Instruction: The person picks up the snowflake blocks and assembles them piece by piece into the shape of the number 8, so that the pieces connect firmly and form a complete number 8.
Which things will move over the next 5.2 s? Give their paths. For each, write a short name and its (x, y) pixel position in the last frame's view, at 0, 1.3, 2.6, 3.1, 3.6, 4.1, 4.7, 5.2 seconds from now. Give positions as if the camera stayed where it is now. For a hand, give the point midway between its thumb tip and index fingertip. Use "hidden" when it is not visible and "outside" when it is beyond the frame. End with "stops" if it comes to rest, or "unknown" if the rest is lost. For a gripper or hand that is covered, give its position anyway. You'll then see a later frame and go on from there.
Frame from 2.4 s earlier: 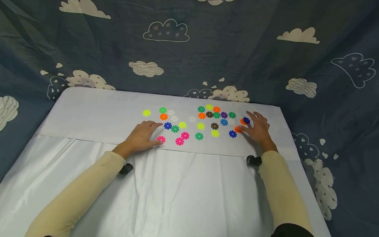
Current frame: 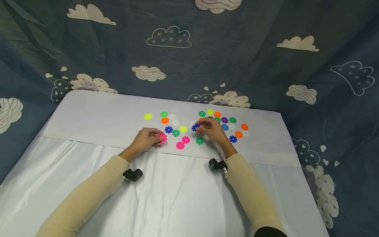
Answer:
dark blue snowflake block: (195, 128) (168, 130) (169, 135) hidden hidden hidden hidden hidden
pink snowflake block: (186, 140) (186, 140) (186, 140) (186, 140) (186, 140) (185, 139) (171, 129) (169, 128)
right hand: (201, 127) (175, 129) (175, 133) (179, 133) (190, 138) (189, 137) (178, 127) (175, 126)

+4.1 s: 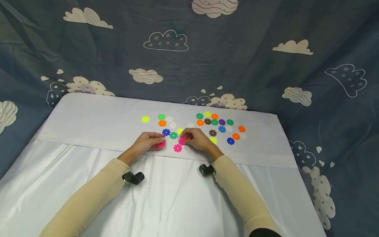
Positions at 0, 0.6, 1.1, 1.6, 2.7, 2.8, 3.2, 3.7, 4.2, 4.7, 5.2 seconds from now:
pink snowflake block: (161, 144) (161, 144) (161, 144) (161, 142) (168, 142) (168, 142) (168, 142) (168, 142) stops
pink snowflake block: (182, 141) (169, 131) (167, 131) (166, 130) (164, 132) (164, 132) (163, 131) (162, 132) (164, 133) stops
green snowflake block: (174, 136) (174, 136) (174, 136) (174, 136) (174, 136) (174, 136) (174, 135) (174, 132) (167, 125) stops
left hand: (170, 137) (170, 137) (170, 137) (170, 133) stops
right hand: (187, 139) (176, 129) (172, 128) (172, 127) (177, 127) (179, 130) (178, 135) (180, 129) (173, 121) (171, 121) (170, 124)

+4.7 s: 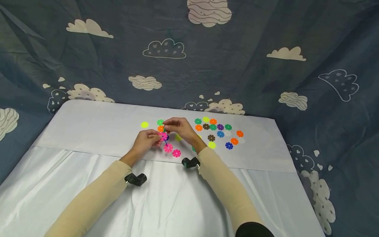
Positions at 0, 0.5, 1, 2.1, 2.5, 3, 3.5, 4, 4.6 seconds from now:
neon yellow snowflake block: (178, 138) (178, 138) (178, 138) (178, 138) (178, 137) (173, 127) (167, 128) stops
right hand: (170, 126) (169, 128) (171, 130) (184, 138) (182, 138) (179, 125) (172, 125) stops

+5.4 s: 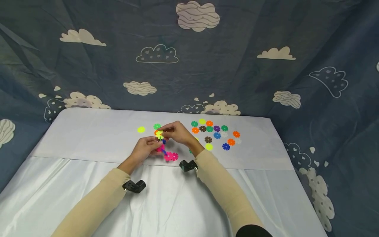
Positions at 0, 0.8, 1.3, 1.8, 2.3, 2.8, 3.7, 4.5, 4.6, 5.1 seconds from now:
neon yellow snowflake block: (159, 135) (156, 139) (153, 140) (153, 139) (153, 139) stops
pink snowflake block: (174, 157) (174, 157) (174, 157) (176, 152) (175, 138) (164, 131) (159, 133) stops
left hand: (167, 141) (161, 140) (158, 140) (157, 139) (158, 139) stops
right hand: (166, 132) (163, 136) (178, 150) (182, 151) (179, 135) (169, 126) (164, 129) (163, 130) stops

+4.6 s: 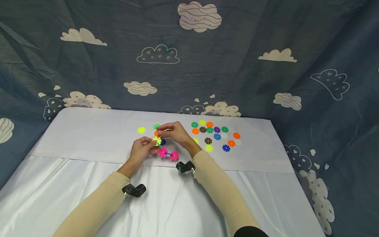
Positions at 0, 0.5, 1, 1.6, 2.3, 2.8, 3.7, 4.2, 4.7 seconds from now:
dark blue snowflake block: (169, 155) (167, 155) (167, 156) (170, 158) (170, 160) (172, 160) (172, 159) (173, 160) (171, 163)
pink snowflake block: (163, 152) (161, 153) (161, 154) (164, 157) (164, 159) (165, 159) (166, 158) (167, 159) (165, 162)
green snowflake block: (160, 147) (158, 148) (159, 148) (160, 153) (160, 155) stops
neon yellow snowflake block: (157, 141) (156, 142) (156, 142) (157, 148) (157, 150) stops
pink snowflake block: (158, 134) (157, 135) (156, 137) (157, 142) (157, 144) stops
green snowflake block: (193, 152) (193, 152) (193, 152) (193, 152) (193, 152) (193, 152) (188, 148) (163, 136) (160, 139)
right hand: (163, 131) (163, 133) (163, 134) (162, 137) (168, 136) (197, 146) (192, 146) (169, 133) (166, 136)

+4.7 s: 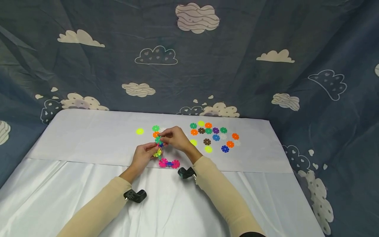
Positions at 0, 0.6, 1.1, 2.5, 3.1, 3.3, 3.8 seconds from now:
pink snowflake block: (176, 164) (180, 158) (180, 158) (182, 158) (182, 158) (181, 157) (183, 159)
dark blue snowflake block: (170, 165) (175, 160) (175, 160) (177, 161) (176, 160) (176, 159) (177, 162)
pink snowflake block: (163, 163) (169, 162) (169, 162) (171, 163) (170, 162) (170, 161) (171, 165)
neon yellow snowflake block: (157, 153) (158, 156) (158, 157) (159, 159) (159, 157) (159, 157) (160, 160)
pink snowflake block: (158, 147) (158, 150) (157, 151) (158, 153) (158, 151) (157, 151) (158, 154)
green snowflake block: (159, 140) (157, 144) (156, 144) (158, 145) (157, 145) (156, 145) (156, 148)
neon yellow snowflake block: (194, 143) (194, 143) (194, 143) (163, 139) (159, 138) (157, 138) (157, 142)
right hand: (165, 137) (164, 140) (197, 141) (168, 139) (165, 137) (164, 136) (164, 140)

